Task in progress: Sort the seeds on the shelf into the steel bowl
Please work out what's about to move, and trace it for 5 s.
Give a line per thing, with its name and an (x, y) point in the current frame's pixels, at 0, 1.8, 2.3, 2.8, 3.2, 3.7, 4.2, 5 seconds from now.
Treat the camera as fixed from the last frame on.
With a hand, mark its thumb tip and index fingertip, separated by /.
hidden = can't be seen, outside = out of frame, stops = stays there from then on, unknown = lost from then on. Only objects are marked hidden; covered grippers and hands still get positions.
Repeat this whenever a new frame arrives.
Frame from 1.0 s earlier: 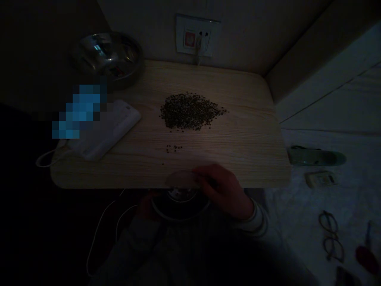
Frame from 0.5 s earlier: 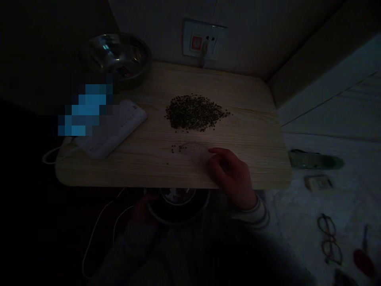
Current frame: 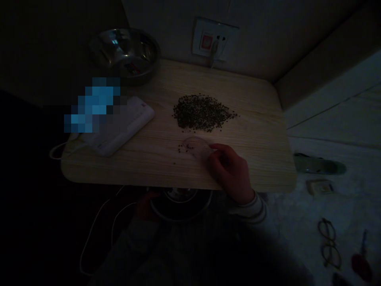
clear plastic protractor: (198, 149) (171, 172) (171, 182) (209, 154) (206, 152) (208, 150) (207, 151) (207, 142)
left hand: (160, 192)/(161, 189) (155, 195)/(150, 196) (154, 192)/(153, 190) (161, 194)/(161, 192) (165, 194)/(163, 193) stops
right hand: (212, 158)/(209, 148) (188, 171)/(178, 163) (187, 181)/(177, 175) (226, 163)/(221, 154) (224, 160)/(220, 151) (226, 159)/(222, 149) (224, 160)/(221, 150) (221, 150)/(219, 141)

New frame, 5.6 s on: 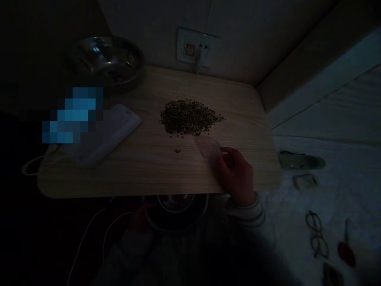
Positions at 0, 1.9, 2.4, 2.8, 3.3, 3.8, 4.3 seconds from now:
clear plastic protractor: (208, 148) (232, 131) (192, 144) (181, 150) (173, 169) (173, 186) (190, 167)
right hand: (219, 158)/(220, 150) (248, 135)/(244, 129) (211, 145)/(204, 139) (198, 148)/(191, 142) (190, 165)/(182, 159) (188, 181)/(179, 176) (208, 168)/(203, 161)

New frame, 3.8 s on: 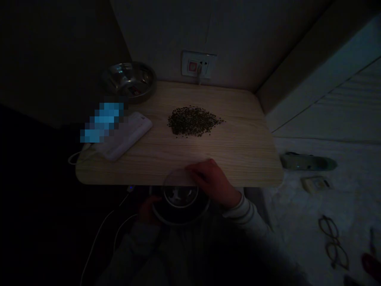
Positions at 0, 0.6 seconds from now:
clear plastic protractor: (178, 178) (193, 162)
right hand: (191, 175)/(184, 171) (209, 162)/(204, 157)

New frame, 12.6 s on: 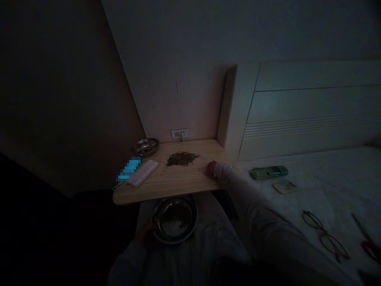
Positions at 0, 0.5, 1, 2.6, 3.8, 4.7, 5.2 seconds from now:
steel bowl: (175, 219) (181, 211) stops
clear plastic protractor: (203, 171) (202, 172) (199, 179) (181, 174) hidden (168, 169) (172, 171)
left hand: (159, 225)/(161, 213) (170, 223)/(169, 206) (171, 219)/(170, 205) (169, 217)/(167, 209) (168, 217)/(163, 206) stops

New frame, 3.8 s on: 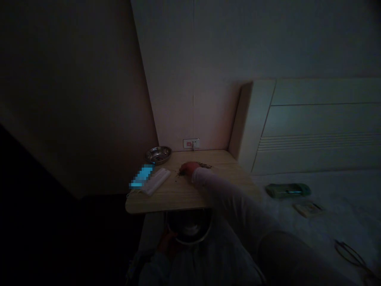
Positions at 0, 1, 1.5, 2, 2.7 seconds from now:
clear plastic protractor: hidden (180, 179) (183, 181) (181, 187) (176, 197)
right hand: (181, 172)/(181, 171) (188, 177)/(182, 178) (191, 179)/(185, 180) (191, 172)/(184, 173) (185, 194)/(177, 197)

